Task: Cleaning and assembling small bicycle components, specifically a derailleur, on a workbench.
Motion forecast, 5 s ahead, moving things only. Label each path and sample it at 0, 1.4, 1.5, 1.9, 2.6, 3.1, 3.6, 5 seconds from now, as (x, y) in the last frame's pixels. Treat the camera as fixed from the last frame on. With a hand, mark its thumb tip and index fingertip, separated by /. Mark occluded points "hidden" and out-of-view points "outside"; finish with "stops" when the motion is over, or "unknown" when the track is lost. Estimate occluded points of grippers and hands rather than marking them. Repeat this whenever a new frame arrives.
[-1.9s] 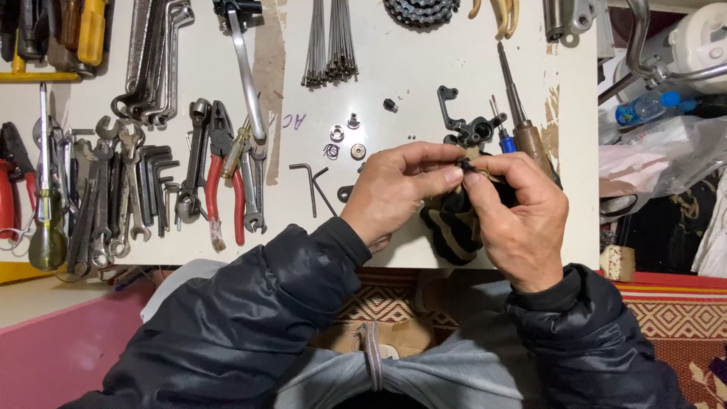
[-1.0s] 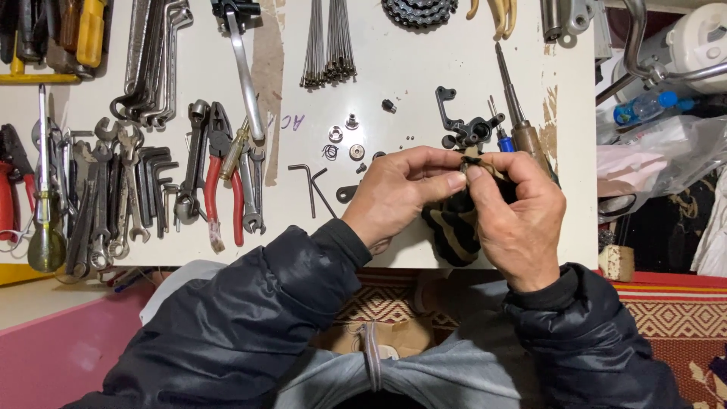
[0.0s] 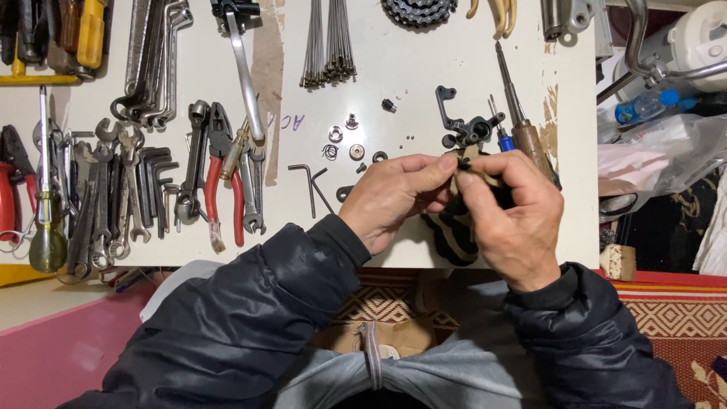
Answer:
black and tan striped rag: (457, 225) (457, 224) (455, 223) (464, 207) (463, 211) (463, 203) (481, 202) (540, 216)
small black round disc: (461, 164) (461, 165) (464, 164) (463, 164) (460, 164) (452, 164) (379, 214) (382, 199)
left hand: (456, 157)/(460, 169) (456, 163)/(459, 154) (459, 164)/(461, 155) (442, 148)/(448, 158) (454, 161)/(456, 160) (445, 163)/(443, 156) (372, 204)/(376, 210) (374, 191)/(376, 195)
right hand: (468, 172)/(468, 169) (469, 170)/(466, 162) (477, 165)/(474, 157) (485, 162)/(487, 149) (475, 164)/(476, 153) (483, 155)/(485, 153) (526, 151)/(527, 155) (630, 154)/(628, 153)

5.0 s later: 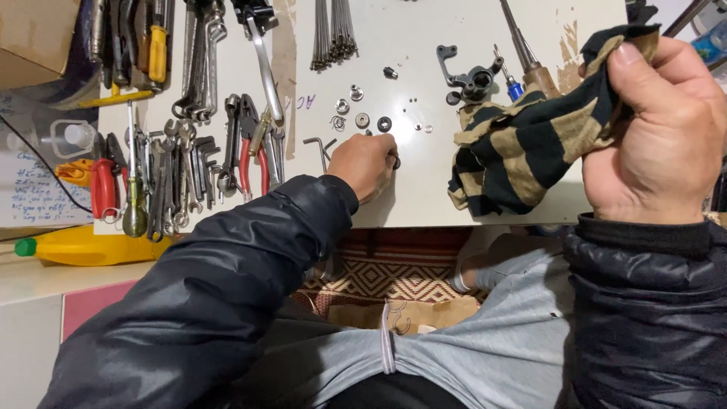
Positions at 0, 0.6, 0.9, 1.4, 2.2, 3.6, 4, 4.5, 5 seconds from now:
black and tan striped rag: (534, 142) (536, 142) (537, 135) (539, 136) (537, 139) (427, 146) (425, 144) (426, 163) (427, 162)
small black round disc: (452, 99) (452, 99) (452, 99) (451, 92) hidden (410, 131) (408, 125) (406, 121) (413, 129)
left hand: (384, 155)/(388, 160) (408, 119)/(408, 114) (397, 110)/(402, 101) (437, 92)/(432, 103) (450, 98)/(435, 100) (405, 138)/(425, 126) (402, 131)/(424, 118) (399, 122)/(420, 109) (407, 128)/(420, 118)
right hand: (622, 49)/(621, 50) (630, 39)/(629, 42) (637, 34)/(640, 32) (632, 35)/(639, 34) (615, 39)/(626, 39) (422, 134)/(415, 135) (419, 130)/(412, 132) (429, 101)/(427, 102) (437, 93)/(432, 92)

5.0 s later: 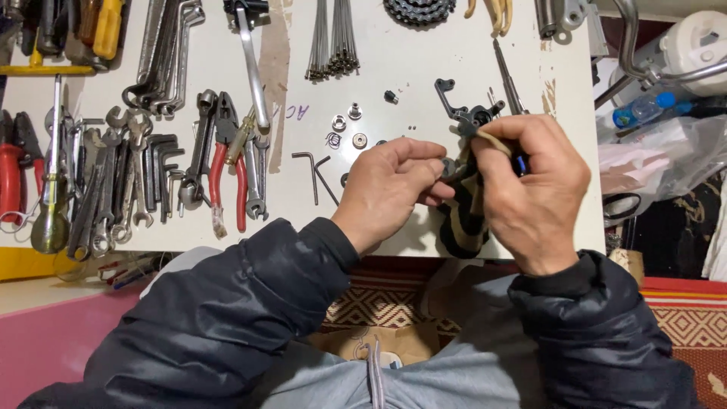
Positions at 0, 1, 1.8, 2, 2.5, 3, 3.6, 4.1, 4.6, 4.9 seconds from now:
black and tan striped rag: (467, 204) (460, 209) (458, 212) (460, 218) (463, 206) (466, 207) (463, 208) (460, 217) stops
left hand: (439, 165)/(447, 156) (441, 172)/(442, 145) (452, 190)/(449, 168) (458, 189)/(450, 168) (438, 170)/(450, 144) (450, 178)/(438, 154) (450, 179)/(444, 159) (447, 170)/(460, 153) (444, 162)/(452, 140) (447, 168)/(456, 151)
right hand: (485, 138)/(482, 136) (472, 165)/(473, 150) (473, 173)/(467, 163) (475, 149)/(475, 153) (479, 151)/(479, 142) (483, 143)/(489, 138) (478, 150)/(479, 149) (467, 163)/(466, 155) (472, 169)/(464, 159) (473, 167)/(468, 158)

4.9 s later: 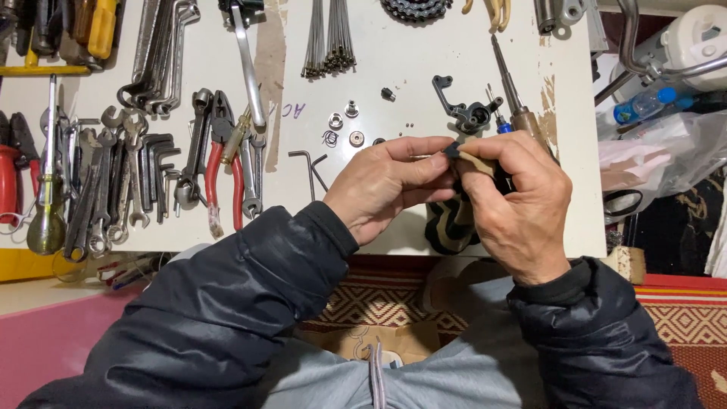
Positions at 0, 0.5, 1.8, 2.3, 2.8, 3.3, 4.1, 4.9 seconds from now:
left hand: (443, 162)/(453, 145) (446, 161)/(453, 150) (445, 161)/(458, 152) (441, 156)/(453, 157) (443, 163)/(454, 161) (442, 162)/(454, 158) stops
right hand: (470, 160)/(464, 151) (472, 167)/(465, 153) (480, 149)/(483, 137) (461, 163)/(457, 154) (468, 164)/(466, 158) (465, 169)/(459, 168) (465, 168)/(460, 166) (470, 163)/(466, 158)

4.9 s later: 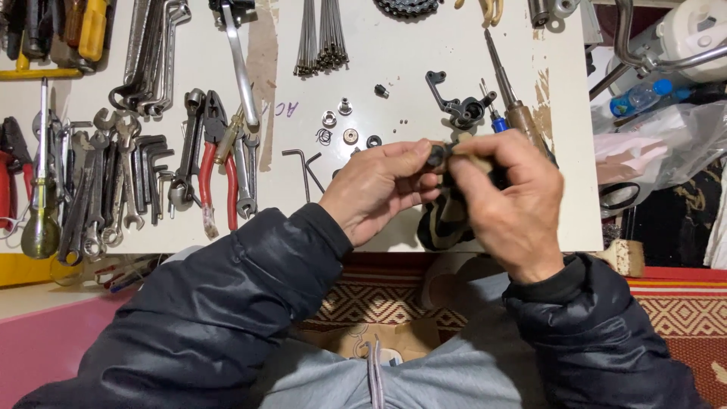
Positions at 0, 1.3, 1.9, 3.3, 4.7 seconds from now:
black and tan striped rag: (450, 209) (432, 207) (440, 208) (441, 206) (445, 198)
left hand: (427, 151)/(442, 150) (421, 162)/(442, 144) (428, 157)/(435, 148) (411, 166)/(422, 126) (428, 160)/(432, 132)
right hand: (460, 157)/(456, 152) (450, 167)/(439, 158) (455, 159)/(453, 149) (433, 161)/(436, 148) (462, 151)/(465, 132)

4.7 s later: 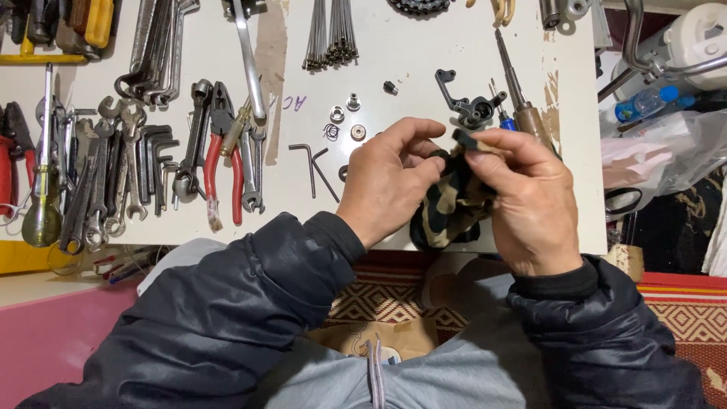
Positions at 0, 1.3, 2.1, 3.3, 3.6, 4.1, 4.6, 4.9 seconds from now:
black and tan striped rag: (454, 201) (489, 192) (492, 192) (491, 189) (502, 186) (507, 185) (518, 185) (514, 184)
small black round disc: (440, 158) (395, 157) (403, 179) stops
left hand: (438, 162)/(443, 134) (390, 153)/(403, 148) (385, 171)/(399, 178) (400, 130)/(405, 130) (368, 92)/(373, 86) (364, 88)/(368, 88) (372, 84)/(389, 77) (413, 86)/(410, 89)
right hand: (473, 154)/(477, 135) (526, 131)/(542, 115) (530, 133)/(542, 120) (532, 162)/(538, 138) (553, 152)/(555, 135) (569, 139)/(578, 124) (576, 132)/(583, 118) (578, 129)/(585, 115)

